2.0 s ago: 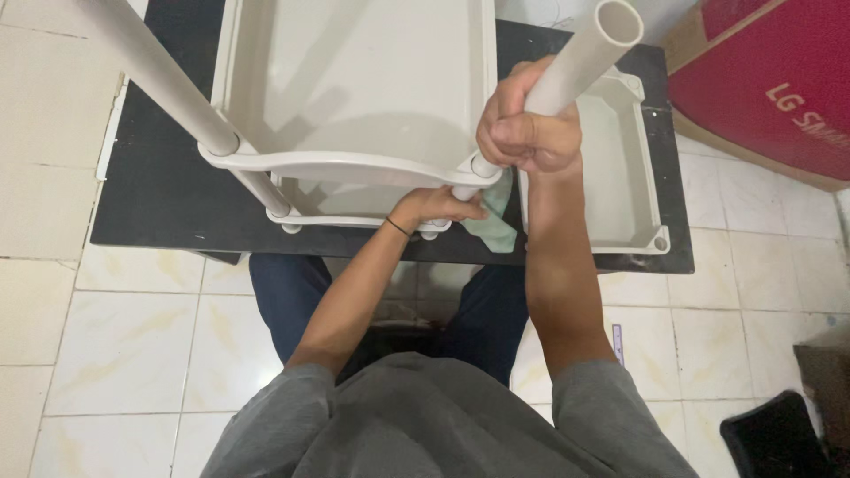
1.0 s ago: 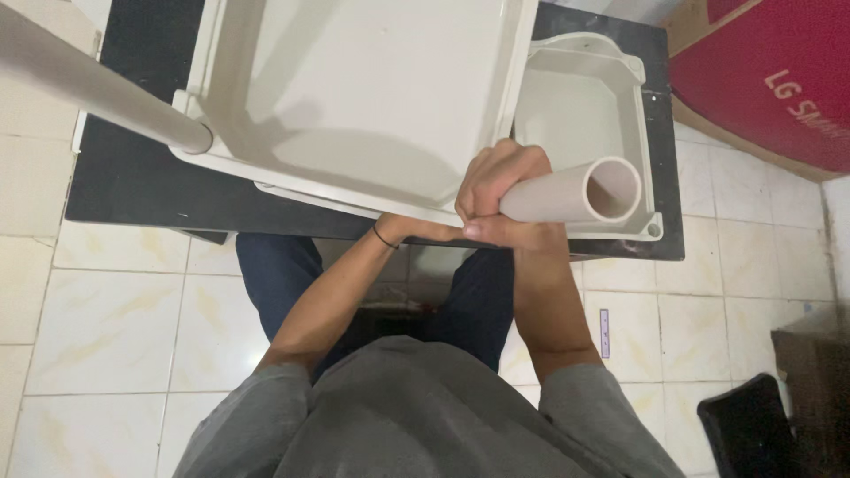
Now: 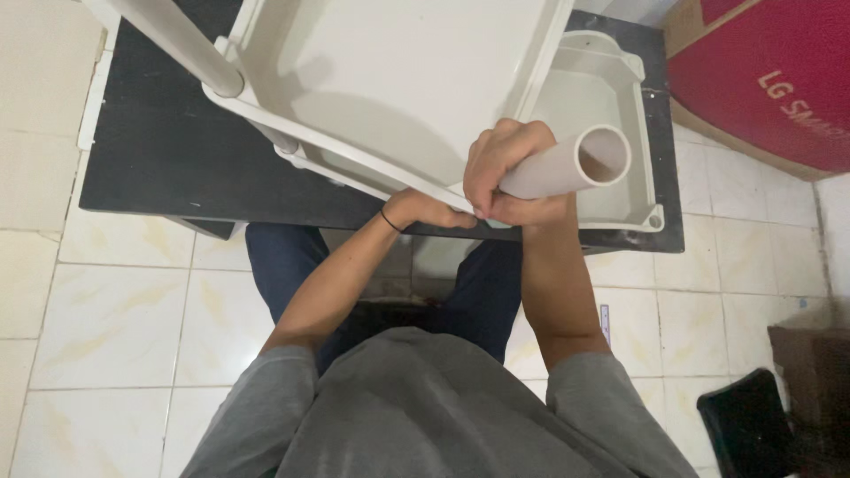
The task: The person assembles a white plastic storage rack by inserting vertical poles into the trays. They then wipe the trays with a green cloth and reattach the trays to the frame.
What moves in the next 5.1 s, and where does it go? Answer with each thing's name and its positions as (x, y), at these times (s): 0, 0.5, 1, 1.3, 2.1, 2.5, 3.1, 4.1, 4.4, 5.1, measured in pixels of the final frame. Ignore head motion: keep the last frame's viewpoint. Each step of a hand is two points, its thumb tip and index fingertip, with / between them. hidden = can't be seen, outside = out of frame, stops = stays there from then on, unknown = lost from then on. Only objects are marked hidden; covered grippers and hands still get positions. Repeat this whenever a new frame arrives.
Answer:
white plastic tiered rack: (385, 93) (379, 98) (372, 86) (365, 79) (358, 63) (373, 60) (373, 76) (350, 110) stops
white plastic pole: (547, 173) (541, 172) (535, 103) (510, 72) (180, 42) (169, 2) (156, 8) (112, 54) (112, 54) hidden
green cloth: (497, 222) (497, 222) (497, 222) (497, 222) (497, 222) (497, 222) (462, 216) (497, 285) (587, 223) (528, 230)
left hand: (472, 218)/(477, 205) (473, 217)/(481, 203) (476, 186)/(475, 168) (468, 171)/(465, 155) (267, 112)/(261, 118) (247, 80)/(243, 91) (278, 133)/(217, 116) (454, 236)/(454, 216) (495, 248)/(496, 230) (501, 212)/(492, 212)
right hand: (490, 209)/(488, 202) (473, 181)/(494, 188) (485, 99)/(496, 93) (540, 74)/(506, 32) (458, 62)/(445, 53) (443, 107)/(428, 85) (471, 203)/(483, 184) (516, 264)/(513, 252) (597, 234)/(602, 226) (518, 195)/(526, 204)

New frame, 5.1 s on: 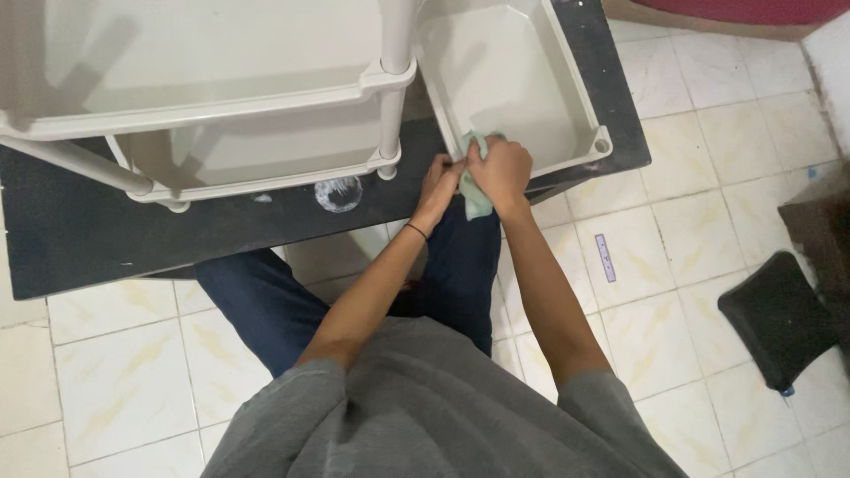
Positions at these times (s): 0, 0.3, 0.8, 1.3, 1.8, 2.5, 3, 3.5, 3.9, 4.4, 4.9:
white plastic tray: (505, 82) (505, 82) (501, 102) (503, 157) (502, 166) (495, 166) (491, 153) (485, 159) (492, 186) (472, 233) (472, 245)
green cloth: (474, 179) (477, 175) (494, 191) (483, 261) (458, 188) (461, 123) (454, 174) (455, 141) (449, 208) (430, 197) (443, 188)
left hand: (463, 161)/(457, 162) (473, 168)/(453, 174) (459, 175)/(427, 142) (444, 201)/(411, 146) (430, 185)/(419, 135) (426, 186)/(418, 140) (433, 196)/(419, 143) (426, 202)/(408, 153) (435, 197)/(409, 145) (399, 225)/(394, 167) (401, 229)/(396, 187)
right hand: (471, 140)/(484, 147) (481, 170)/(490, 157) (497, 183)/(497, 169) (477, 254)/(460, 236) (469, 246)/(446, 223) (448, 167)/(448, 135) (456, 224)/(443, 187) (450, 195)/(445, 161) (456, 253)/(437, 233) (443, 237)/(423, 220) (448, 226)/(436, 206)

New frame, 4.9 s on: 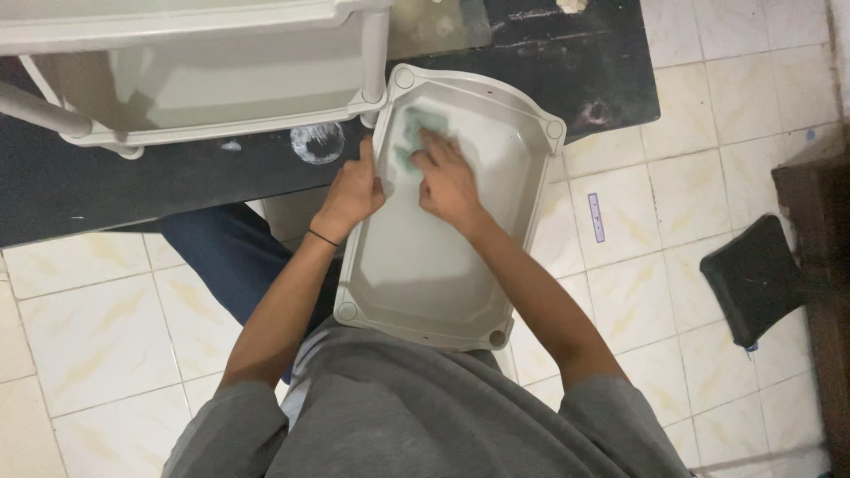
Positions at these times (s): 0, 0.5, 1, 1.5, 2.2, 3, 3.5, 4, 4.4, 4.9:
white plastic tray: (449, 212) (446, 211) (450, 214) (419, 198) (353, 193) (354, 208) (350, 212) (352, 216) (348, 214) (340, 223)
green cloth: (420, 138) (501, 147) (417, 161) (329, 188) (330, 243) (301, 200) (305, 179) (286, 253) (250, 213) (269, 180)
left hand: (377, 183)/(370, 135) (375, 185)/(371, 139) (378, 186)/(374, 135) (308, 250)/(280, 200) (256, 272)/(290, 260) (189, 238)/(203, 209) (219, 180)/(221, 158) (148, 180)/(230, 166) (160, 171)/(227, 165) (255, 195)/(218, 139)
right hand: (428, 181)/(415, 158) (488, 178)/(517, 139) (431, 196)/(422, 149) (361, 223)/(329, 211) (365, 251)/(332, 255) (335, 223)/(302, 208) (319, 215)/(307, 175) (317, 270)/(287, 256) (276, 230)/(248, 217) (301, 189)/(261, 163)

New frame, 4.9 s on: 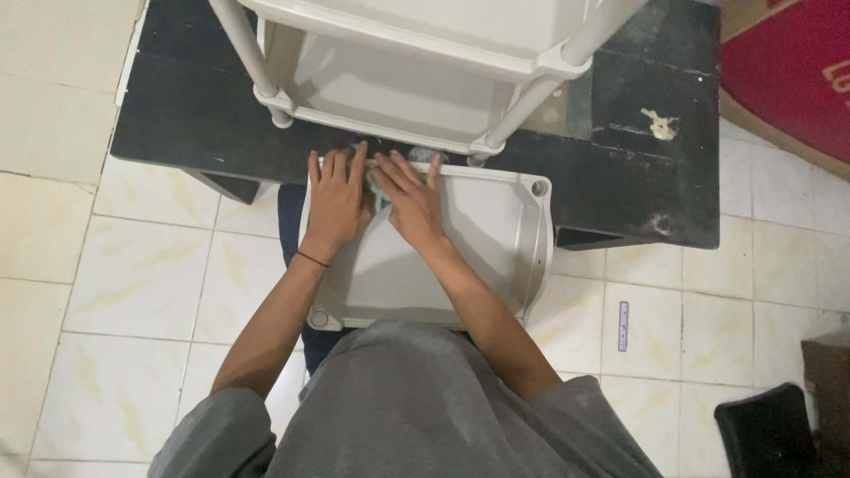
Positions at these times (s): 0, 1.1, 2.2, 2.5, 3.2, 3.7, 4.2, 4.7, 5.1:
white plastic tray: (428, 246) (418, 253) (419, 247) (422, 242) (424, 241) (414, 232) (400, 241) (407, 242) (422, 243)
green cloth: (379, 189) (402, 181) (512, 186) (503, 220) (480, 243) (522, 181) (519, 261) (521, 211) (522, 250)
left hand: (365, 196)/(364, 142) (390, 188)/(399, 164) (452, 192)/(474, 166) (456, 190)/(475, 164) (464, 185)/(474, 164) (442, 166)/(453, 151) (442, 176)/(451, 164) (448, 177)/(457, 166) (456, 184)/(465, 166)
right hand: (400, 205)/(380, 172) (419, 201)/(405, 166) (524, 212)/(518, 186) (496, 257)/(492, 229) (482, 272)/(473, 251) (524, 217)/(526, 190) (503, 287)/(521, 274) (519, 241)/(540, 211) (491, 279)/(499, 250)

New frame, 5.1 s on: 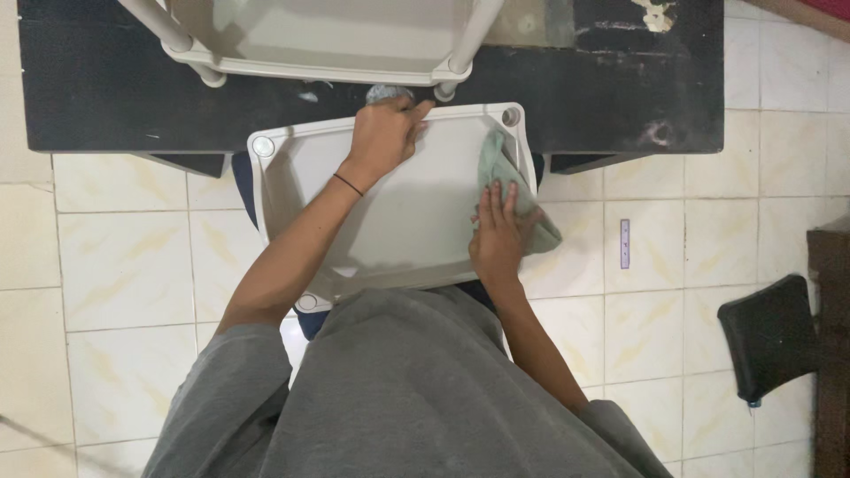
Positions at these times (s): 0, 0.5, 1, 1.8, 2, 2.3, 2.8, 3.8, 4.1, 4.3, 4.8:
green cloth: (510, 193) (466, 176) (430, 198) (412, 187) (443, 161) (410, 194) (420, 181) (351, 240) (345, 180) (303, 209) (330, 178)
left hand: (424, 129)/(431, 107) (421, 134)/(427, 110) (419, 134)/(425, 116) (421, 140)/(433, 119) (421, 140)/(432, 120) (417, 142)/(434, 118) (426, 142)/(430, 124) (262, 141)/(291, 143) (194, 154)/(277, 144) (168, 166)/(261, 139) (177, 175)/(263, 150)
right hand: (481, 229)/(485, 196) (438, 221)/(433, 185) (414, 246)/(403, 197) (417, 226)/(407, 185) (438, 196)/(437, 160) (417, 232)/(405, 193) (418, 200)/(417, 177) (385, 272)/(351, 246) (360, 215)/(341, 180) (327, 243)/(296, 220) (351, 206)/(330, 177)

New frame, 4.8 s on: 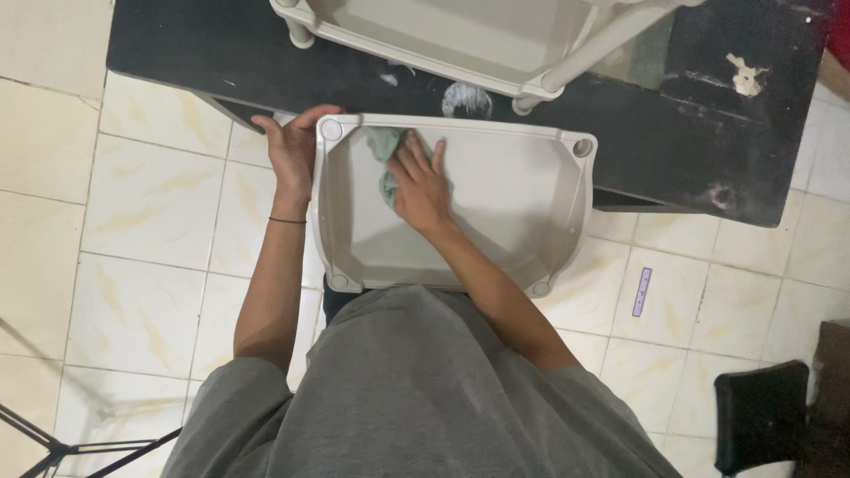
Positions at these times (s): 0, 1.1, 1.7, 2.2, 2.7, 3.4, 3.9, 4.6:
green cloth: (388, 157) (379, 185) (388, 201) (470, 160) (486, 171) (513, 209) (477, 163) (494, 241)
left hand: (252, 118)/(337, 114) (345, 132)/(344, 113) (352, 144)/(354, 110) (350, 139)/(353, 107) (350, 139)/(354, 106) (352, 142)/(363, 107) (353, 144)/(364, 109) (354, 136)/(365, 105)
right hand: (400, 189)/(389, 155) (396, 237)/(382, 196) (405, 248)/(386, 212) (446, 193)/(462, 147) (464, 210)/(483, 166) (484, 229)/(521, 204) (454, 200)/(478, 156) (484, 276)/(491, 243)

